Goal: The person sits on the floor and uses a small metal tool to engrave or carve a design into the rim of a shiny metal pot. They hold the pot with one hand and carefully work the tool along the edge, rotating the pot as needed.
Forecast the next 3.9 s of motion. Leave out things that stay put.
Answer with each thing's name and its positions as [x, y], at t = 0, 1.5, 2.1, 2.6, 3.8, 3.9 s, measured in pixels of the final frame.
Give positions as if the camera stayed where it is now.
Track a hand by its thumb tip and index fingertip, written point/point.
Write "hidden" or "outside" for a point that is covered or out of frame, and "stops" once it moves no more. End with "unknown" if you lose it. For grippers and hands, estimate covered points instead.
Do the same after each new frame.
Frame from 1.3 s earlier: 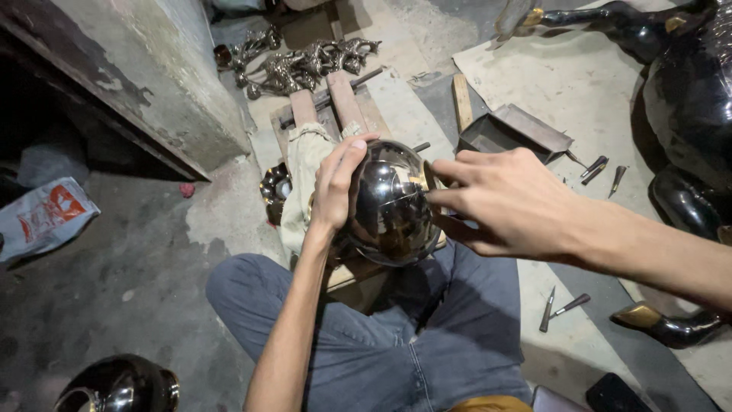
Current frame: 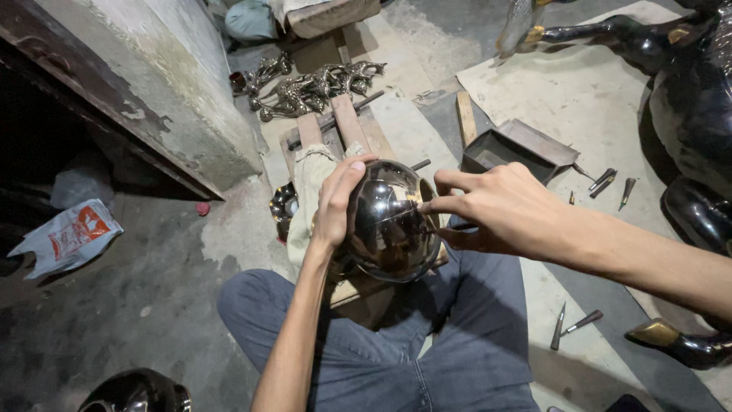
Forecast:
shiny dark metal pot: [390, 221] [388, 250] [385, 233] [392, 228] stops
metal divider compass tool: [448, 225] [425, 175] [452, 188] [466, 177] [472, 229] [471, 229]
left hand: [356, 167]/[376, 161] [341, 230]/[365, 194] [331, 144]/[348, 141] [354, 206]/[368, 175] unknown
right hand: [455, 240]/[422, 204] [419, 148]/[421, 126] [449, 167]/[464, 152] [461, 157]/[454, 147] [457, 247]/[454, 216] [456, 247]/[454, 216]

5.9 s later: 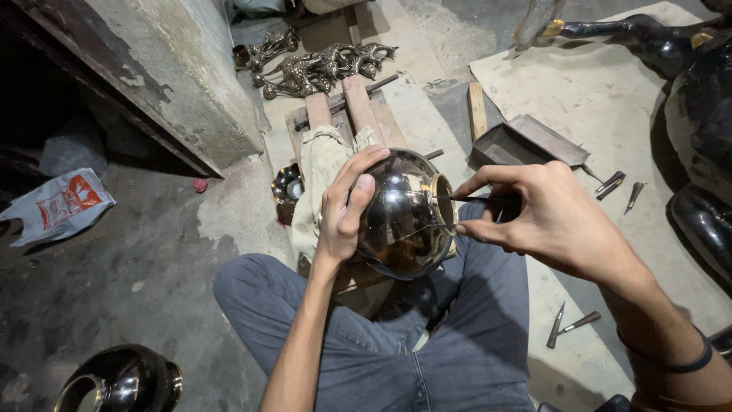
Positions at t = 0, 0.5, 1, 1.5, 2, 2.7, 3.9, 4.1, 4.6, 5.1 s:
metal divider compass tool: [480, 206] [480, 205] [468, 188] [475, 191] [474, 191] [473, 191] [465, 178] [465, 178] [445, 177] [434, 234]
right hand: [460, 232]/[460, 197] [457, 230]/[459, 195] [449, 214]/[460, 188] [462, 220]/[452, 179] [461, 220]/[452, 182] [460, 220]/[450, 181] [457, 204]/[464, 177] [457, 203]/[462, 178] [453, 191]/[458, 173] [466, 255]/[445, 232]

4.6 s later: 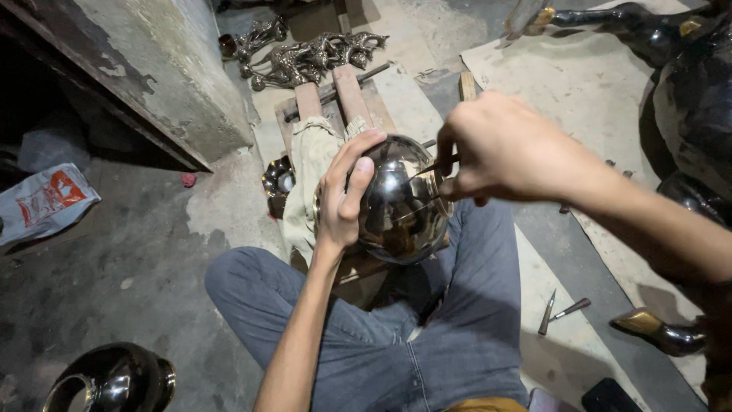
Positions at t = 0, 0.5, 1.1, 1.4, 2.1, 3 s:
metal divider compass tool: [438, 167] [427, 225] [454, 230] [470, 224] [469, 207] [514, 230]
right hand: [446, 182]/[450, 164] [459, 245]/[438, 223] [450, 241]/[443, 199] [457, 233]/[441, 195] [460, 230]/[441, 191] [521, 213]/[502, 199]

